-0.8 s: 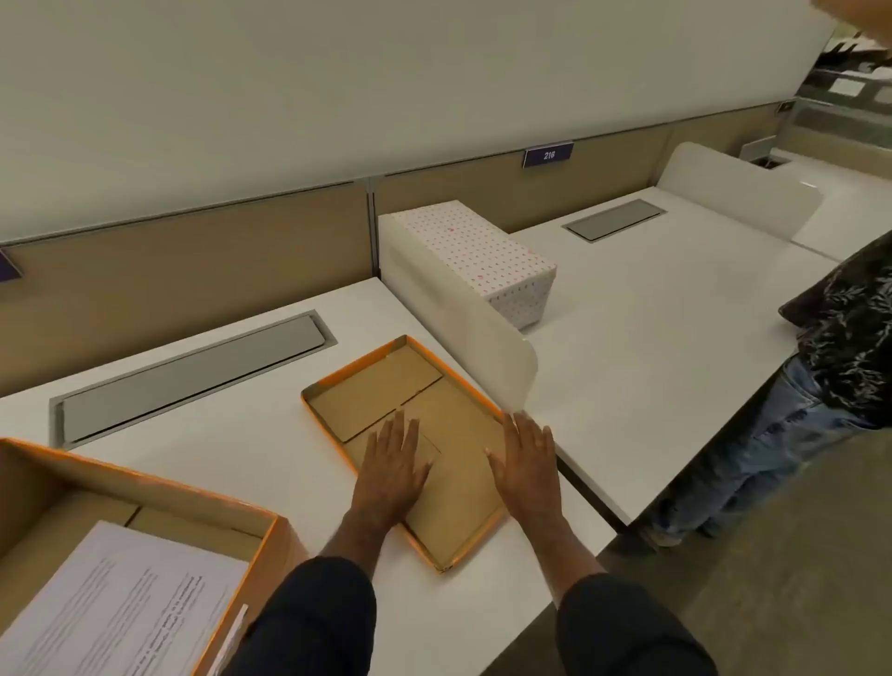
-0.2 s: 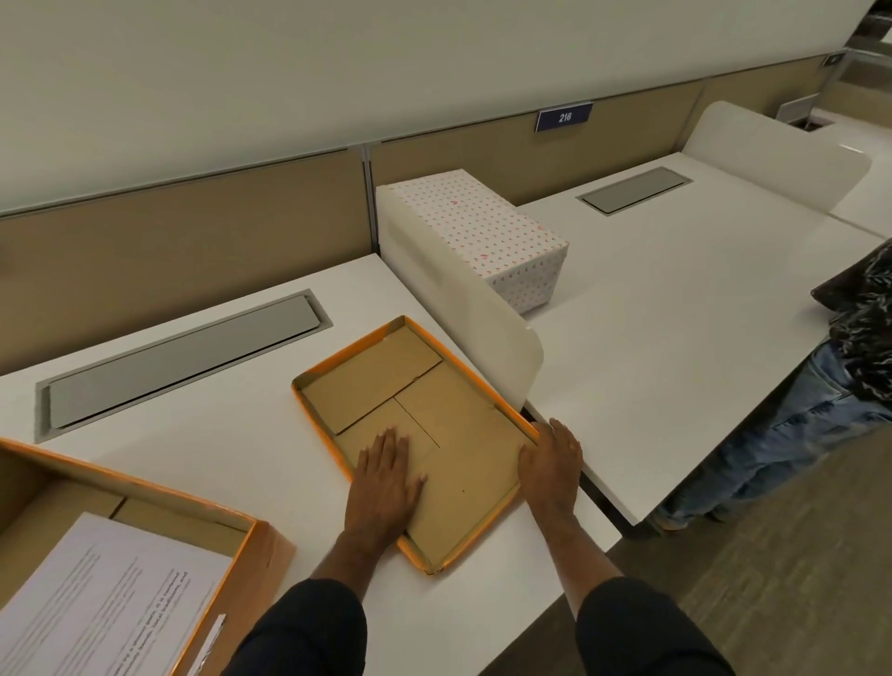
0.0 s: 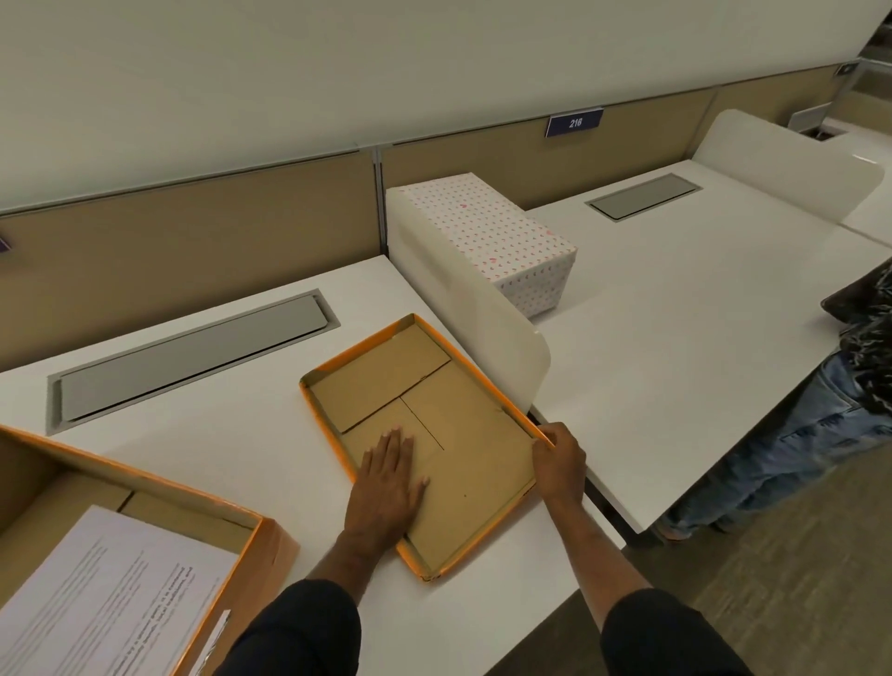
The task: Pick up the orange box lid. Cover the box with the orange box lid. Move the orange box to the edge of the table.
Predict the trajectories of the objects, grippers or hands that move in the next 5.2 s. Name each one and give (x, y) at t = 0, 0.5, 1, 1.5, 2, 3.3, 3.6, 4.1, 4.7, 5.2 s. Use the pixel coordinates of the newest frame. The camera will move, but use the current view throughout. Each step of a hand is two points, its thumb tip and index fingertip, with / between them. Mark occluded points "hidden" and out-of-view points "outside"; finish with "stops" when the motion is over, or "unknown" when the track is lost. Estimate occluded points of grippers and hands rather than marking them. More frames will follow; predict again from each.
orange box lid: (425, 435) (406, 420) (326, 356) (341, 402) (203, 436) outside outside (6, 626) (39, 611) (24, 619)
left hand: (426, 469)/(405, 433) (432, 393)/(393, 368) (344, 337)/(350, 351) (266, 393)/(262, 379) (58, 466)/(47, 432) outside outside outside outside outside
right hand: (539, 443)/(531, 436) (511, 410)/(502, 412) (390, 437)/(413, 394) (410, 381)/(437, 354) (306, 385)/(325, 371) (86, 504)/(121, 459) (89, 509)/(123, 463) (83, 517)/(124, 465) (76, 516)/(122, 464) (74, 528)/(142, 474)

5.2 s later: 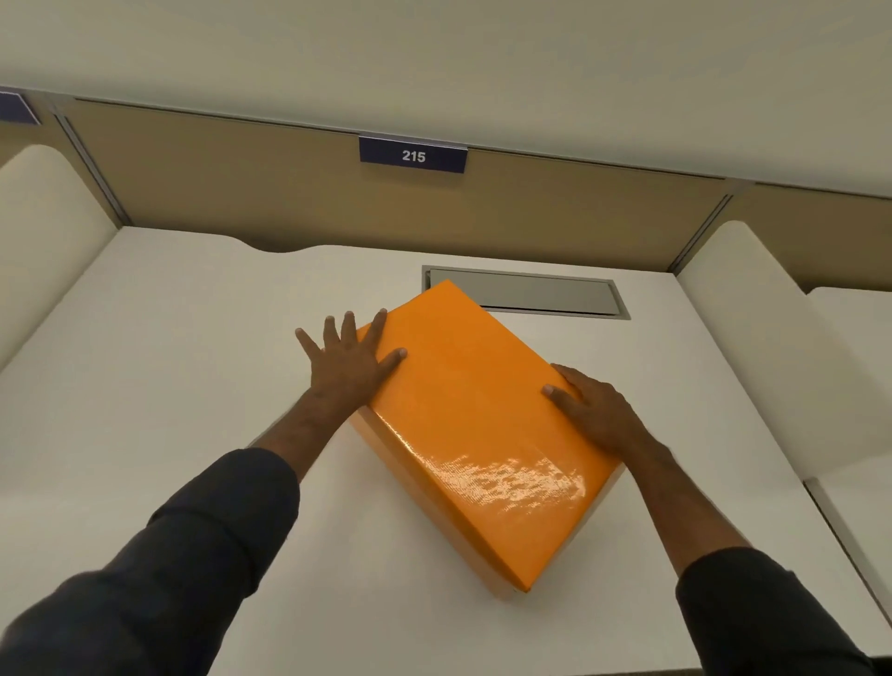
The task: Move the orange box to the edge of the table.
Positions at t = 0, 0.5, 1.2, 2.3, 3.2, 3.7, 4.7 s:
orange box lid: (474, 421) (487, 419) (496, 417) (230, 262) (129, 289) (136, 288) (108, 252)
orange cardboard box: (439, 502) (439, 502) (474, 520) (251, 395) (173, 382) (174, 383) (170, 367)
left hand: (403, 349)/(376, 307) (400, 344)/(380, 316) (475, 446)/(380, 419) (178, 295)/(82, 263) (74, 306)/(18, 281) (77, 295)/outside (108, 242)/(60, 227)
right hand: (547, 383)/(552, 367) (556, 386)/(553, 384) (551, 383)/(531, 334) (290, 236)/(294, 183) (168, 259)/(206, 229) (186, 262)/(208, 229) (122, 264)/(145, 238)

